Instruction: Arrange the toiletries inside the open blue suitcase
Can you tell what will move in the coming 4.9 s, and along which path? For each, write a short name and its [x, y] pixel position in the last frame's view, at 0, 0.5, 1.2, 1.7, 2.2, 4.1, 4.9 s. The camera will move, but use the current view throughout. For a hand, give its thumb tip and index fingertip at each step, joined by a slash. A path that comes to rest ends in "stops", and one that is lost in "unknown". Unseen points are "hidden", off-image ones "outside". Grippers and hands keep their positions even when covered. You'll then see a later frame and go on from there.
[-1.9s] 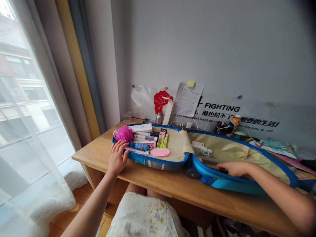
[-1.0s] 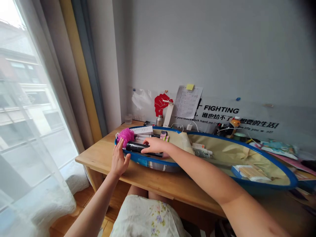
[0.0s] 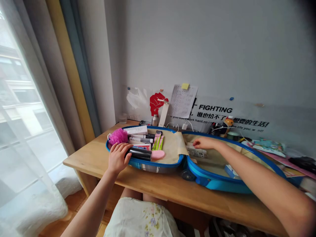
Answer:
small clear bottle: [197, 151] [197, 151] [196, 153] [198, 145] [140, 136] stops
white bottle: [196, 155] [196, 155] [196, 155] [196, 155] hidden [198, 149] [136, 140]
right hand: [191, 147]/[192, 146] [198, 158]/[196, 153] [199, 158]/[199, 155] [207, 145]/[207, 148] [150, 137]/[148, 133] [200, 147]/[203, 145] [144, 143]/[140, 137]

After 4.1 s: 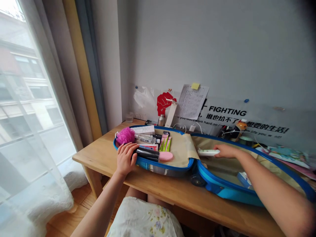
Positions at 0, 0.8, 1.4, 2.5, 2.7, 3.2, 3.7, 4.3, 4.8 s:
white bottle: [209, 153] [144, 140] [141, 141] stops
slim pink box: [205, 153] [205, 153] [205, 153] [203, 157] [204, 156] [181, 138] [162, 145] stops
right hand: [210, 151]/[215, 149] [151, 143]/[148, 137] [147, 147]/[147, 141] [200, 152]/[201, 150] [206, 158]/[206, 157] [187, 137]/[180, 135] [165, 142]/[161, 143] [179, 131]/[175, 128] [239, 165]/[247, 165]

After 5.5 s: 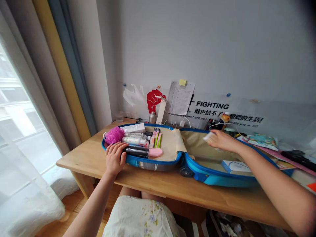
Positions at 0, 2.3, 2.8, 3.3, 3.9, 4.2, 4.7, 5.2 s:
pack of cotton swabs: [211, 137] [124, 137] stops
blue and white flat box: [236, 167] [224, 152] [165, 133] [155, 141] stops
left hand: [125, 151]/[128, 145] [125, 151]/[129, 144] [125, 151]/[128, 145] [125, 151]/[129, 145] [125, 151]/[128, 145] [125, 150]/[128, 144] [139, 155]/[142, 146] [156, 161]/[158, 160]
right hand: [209, 143]/[210, 131] [221, 150]/[221, 141] [166, 142]/[164, 129] [157, 150]/[153, 138] [154, 140]/[153, 134] [188, 146]/[185, 140] [229, 174]/[224, 169] [223, 177]/[223, 174]

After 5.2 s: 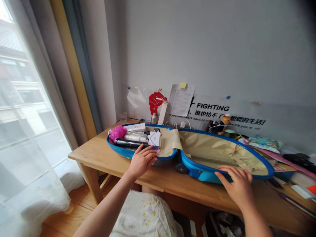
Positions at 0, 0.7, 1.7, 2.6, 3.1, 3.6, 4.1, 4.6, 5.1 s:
open blue suitcase: [178, 153] [152, 148] [142, 144] stops
blue and white flat box: [155, 139] [155, 139] [127, 131] [170, 131] [196, 157] [197, 158] [198, 157] stops
left hand: [154, 156]/[157, 156] [124, 149]/[126, 149] [130, 133]/[124, 131] [165, 138]/[165, 127] [190, 166]/[190, 156] [192, 157]/[187, 154] [192, 155]/[188, 160] [144, 128]/[141, 127] [135, 135]/[129, 126]
right hand: [215, 173]/[217, 171] [178, 164]/[180, 165] [216, 163]/[208, 154] stops

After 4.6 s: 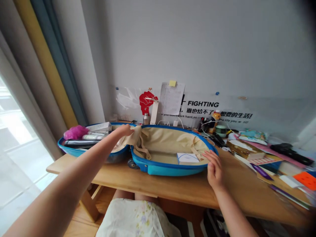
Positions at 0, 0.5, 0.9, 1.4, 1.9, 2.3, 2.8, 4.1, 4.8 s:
pack of cotton swabs: [115, 140] [116, 141] [168, 137] [192, 155] stops
long white box: [99, 128] [99, 128] [99, 128] [99, 128] [99, 128] [99, 128] [104, 126] [164, 127] [166, 149]
left hand: [135, 130]/[131, 129] [125, 138]/[118, 129] [166, 141]/[165, 126] [189, 165]/[190, 147] [197, 160]/[191, 146] [178, 135]/[178, 133] [105, 126]/[106, 121] [162, 132]/[166, 120] [169, 155]/[171, 144]

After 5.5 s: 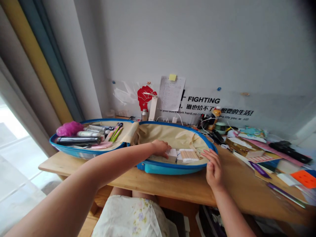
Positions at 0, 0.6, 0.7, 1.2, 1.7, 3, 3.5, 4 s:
long black tube case: [78, 140] [78, 140] [78, 140] [86, 140] hidden [165, 159] [163, 159] [162, 159]
left hand: [168, 158]/[171, 149] [156, 159]/[161, 148] [158, 153]/[163, 140] [80, 140]/[90, 134] unknown

